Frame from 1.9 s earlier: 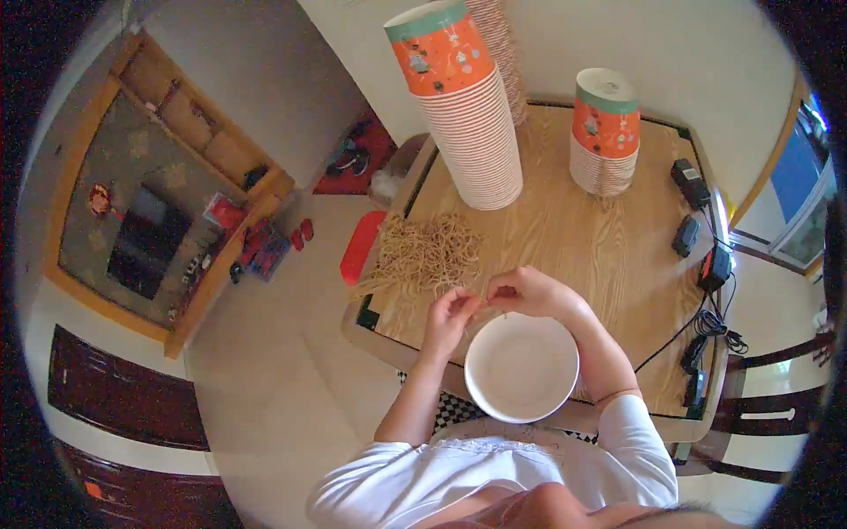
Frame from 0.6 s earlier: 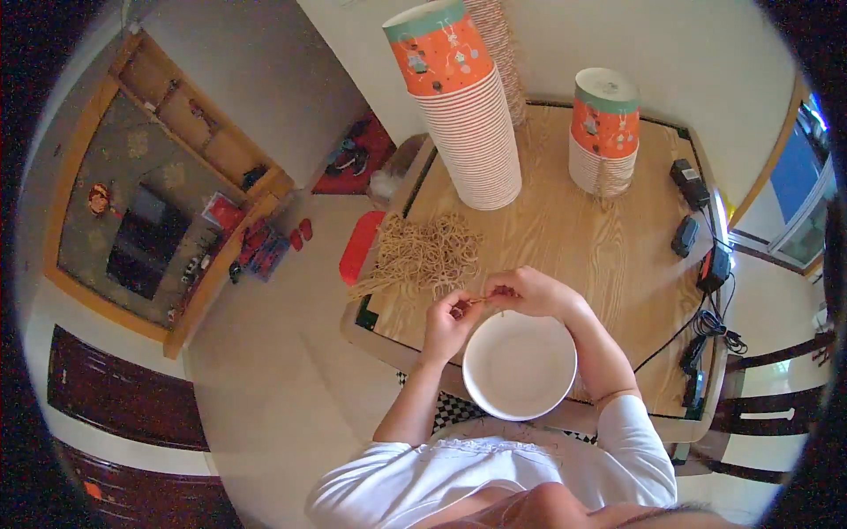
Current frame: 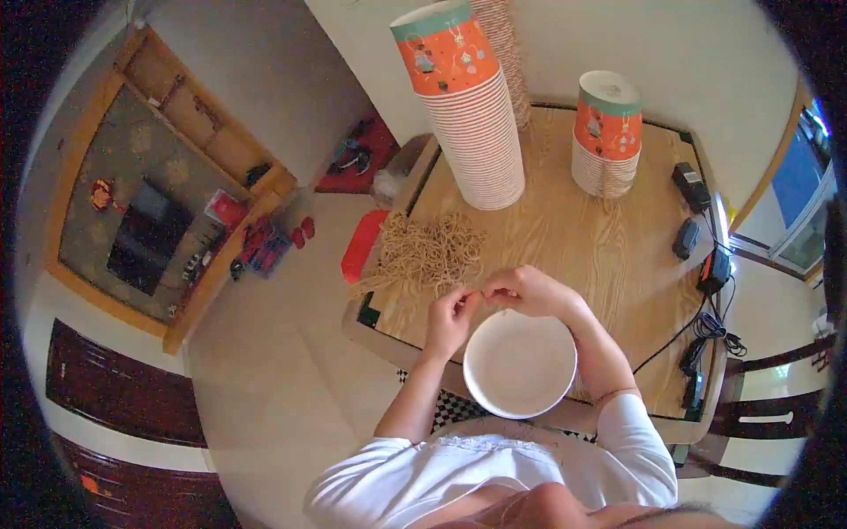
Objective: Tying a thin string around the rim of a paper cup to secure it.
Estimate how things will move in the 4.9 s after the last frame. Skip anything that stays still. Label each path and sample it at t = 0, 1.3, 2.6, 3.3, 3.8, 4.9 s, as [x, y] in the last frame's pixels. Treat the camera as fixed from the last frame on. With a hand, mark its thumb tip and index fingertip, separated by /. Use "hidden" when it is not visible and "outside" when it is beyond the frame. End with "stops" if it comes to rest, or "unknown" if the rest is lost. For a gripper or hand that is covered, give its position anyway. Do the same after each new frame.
orange paper cup with white inside: [520, 364] [537, 361] [555, 364] [548, 373] [529, 385] [517, 387]
thin tan string: [482, 296] [502, 299] [532, 300] [533, 312] [529, 324] [525, 327]
left hand: [475, 297]/[475, 294] [500, 299]/[500, 297] [521, 301]/[521, 298] [520, 302]/[519, 301] [524, 323]/[529, 312] [496, 314]/[499, 307]
right hand: [493, 303]/[491, 296] [505, 298]/[500, 292] [524, 301]/[526, 294] [530, 315]/[526, 307] [530, 330]/[527, 323] [528, 320]/[527, 310]

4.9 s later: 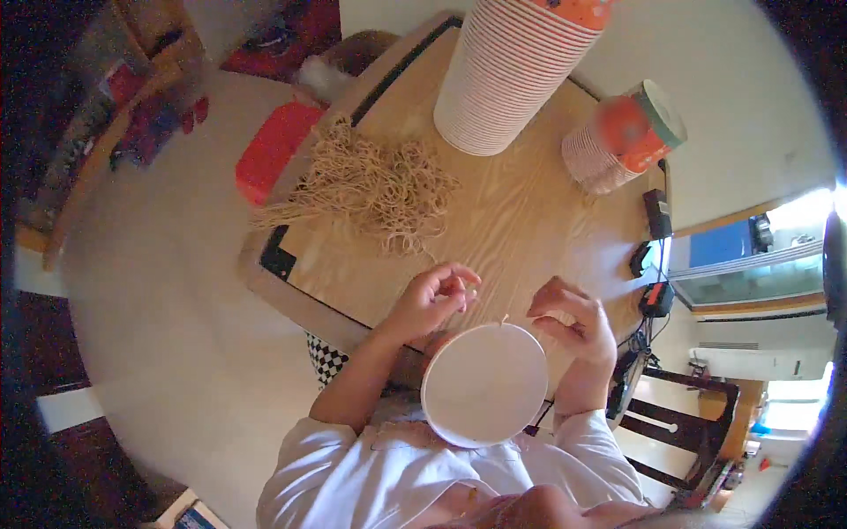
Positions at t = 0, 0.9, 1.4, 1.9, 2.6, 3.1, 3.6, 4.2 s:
orange paper cup with white inside: [484, 385] [430, 368] [466, 387] [455, 287] [482, 337] stops
thin tan string: [503, 320] [435, 311] [443, 431] [334, 368] [480, 363] [492, 386] [495, 334] [518, 302]
left hand: [469, 296]/[472, 286] [435, 310]/[433, 301] [396, 412]/[408, 399] [234, 407]/[221, 381] [480, 367]/[478, 361] [420, 391]/[424, 384] [522, 361]/[533, 307] [509, 311]/[506, 300]
right hand: [532, 328]/[533, 317] [604, 395]/[614, 376] [509, 304]/[496, 303] [490, 335]/[493, 328] [520, 396]/[552, 353] [564, 381]/[563, 370] [523, 343]/[525, 333] [555, 317]/[562, 296]

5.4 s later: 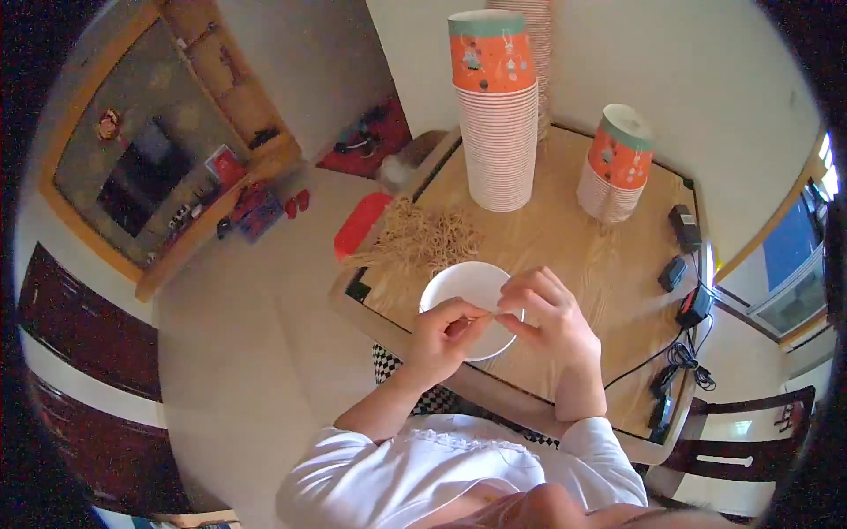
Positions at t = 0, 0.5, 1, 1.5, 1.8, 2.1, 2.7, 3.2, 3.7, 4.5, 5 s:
thin tan string: [494, 315] [497, 312] [494, 295] [468, 309] [481, 304] [493, 301] [503, 296] [505, 298] [503, 306] stops
left hand: [484, 319]/[484, 317] [483, 323]/[483, 321] [465, 312]/[462, 303] [471, 312]/[466, 306] [455, 315]/[451, 304] [496, 319]/[494, 287] [494, 304]/[495, 299] [497, 306]/[499, 299] [498, 312]/[496, 309] stops
right hand: [505, 319]/[510, 303] [520, 307]/[527, 296] [523, 297]/[532, 293] [479, 321]/[482, 300] [511, 300]/[517, 294] [503, 305]/[506, 300] [514, 301]/[524, 294] [516, 299]/[521, 294] [536, 298]/[536, 294] unknown

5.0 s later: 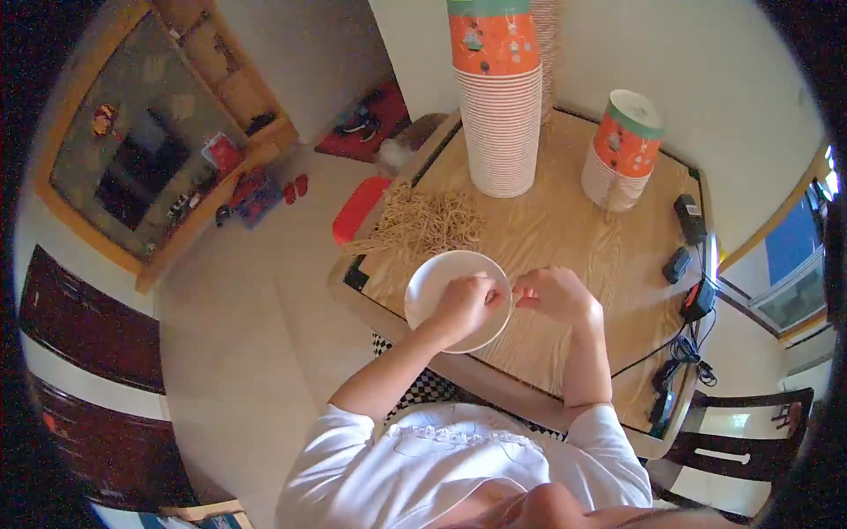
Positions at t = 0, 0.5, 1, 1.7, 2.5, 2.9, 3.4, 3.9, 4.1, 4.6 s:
orange paper cup with white inside: [458, 302] [457, 300] [479, 334] [496, 353] [496, 359] [497, 360] [498, 361] [495, 364] [495, 365] [499, 355]
thin tan string: [508, 298] [505, 292] [502, 284] [473, 379] [470, 378] [473, 384] [474, 387] [471, 395] [470, 394] [474, 383]
left hand: [497, 301]/[495, 297] [493, 293]/[497, 278] [487, 287]/[487, 279] [507, 295]/[505, 298] [500, 298]/[503, 302] [501, 299]/[504, 301] [499, 297]/[502, 302] [489, 306]/[488, 299] [478, 318]/[477, 307] [487, 304]/[489, 304]
right hand: [523, 305]/[519, 295] [516, 293]/[516, 288] [522, 286]/[522, 281] [525, 282]/[521, 270] [510, 292]/[503, 281] [505, 289]/[501, 282] [505, 284]/[510, 280] [504, 294]/[509, 289] stops

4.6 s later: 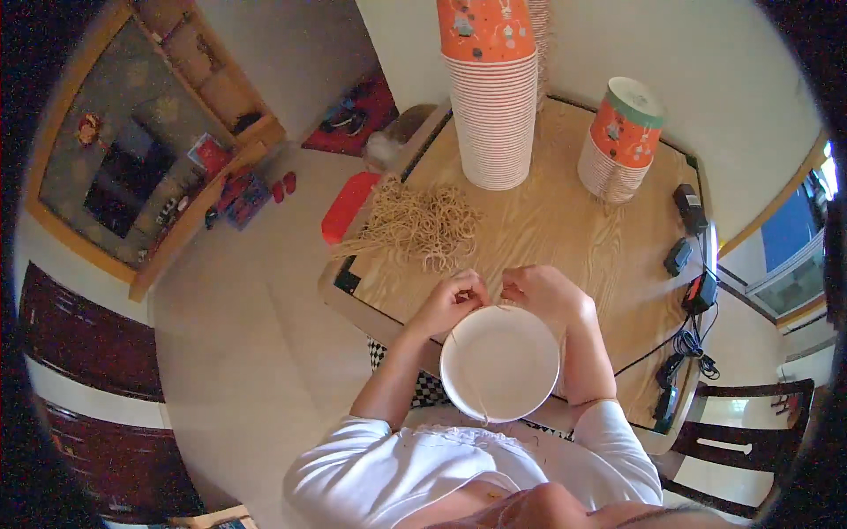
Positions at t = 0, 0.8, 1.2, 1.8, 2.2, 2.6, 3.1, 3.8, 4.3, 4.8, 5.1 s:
orange paper cup with white inside: [500, 364] [519, 365] [514, 365] [512, 362] [513, 357] [514, 360] [516, 361] [512, 360] [509, 356] stops
left hand: [484, 305]/[486, 306] [499, 312]/[503, 305] [499, 304]/[501, 303] [497, 293]/[502, 293] [499, 288]/[499, 293] [498, 289]/[498, 293] [492, 294]/[490, 291] [493, 295]/[492, 288] [490, 294]/[489, 291] [490, 291]/[492, 289] [489, 284]/[489, 286]

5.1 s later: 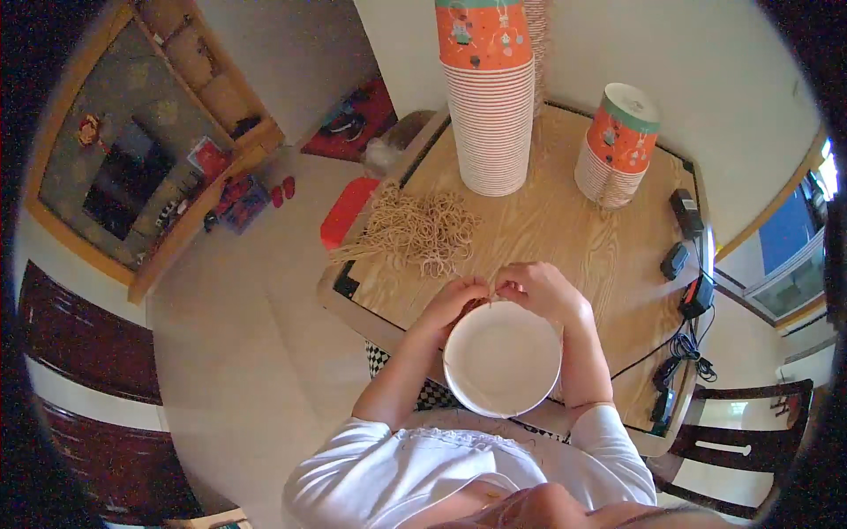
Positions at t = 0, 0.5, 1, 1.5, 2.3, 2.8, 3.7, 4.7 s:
thin tan string: [472, 387] [477, 387] [477, 390] [477, 390] [477, 386] [477, 388] [477, 386] [483, 370]

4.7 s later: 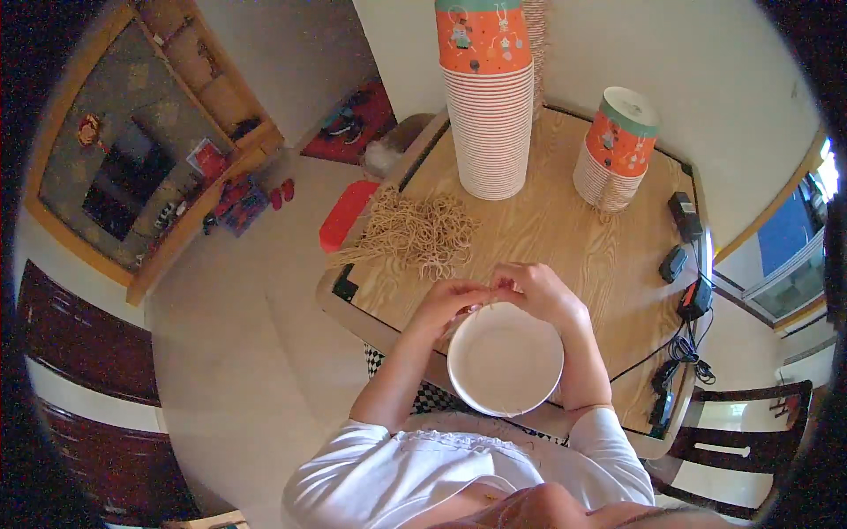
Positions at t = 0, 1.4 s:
thin tan string: [482, 373] [489, 358]

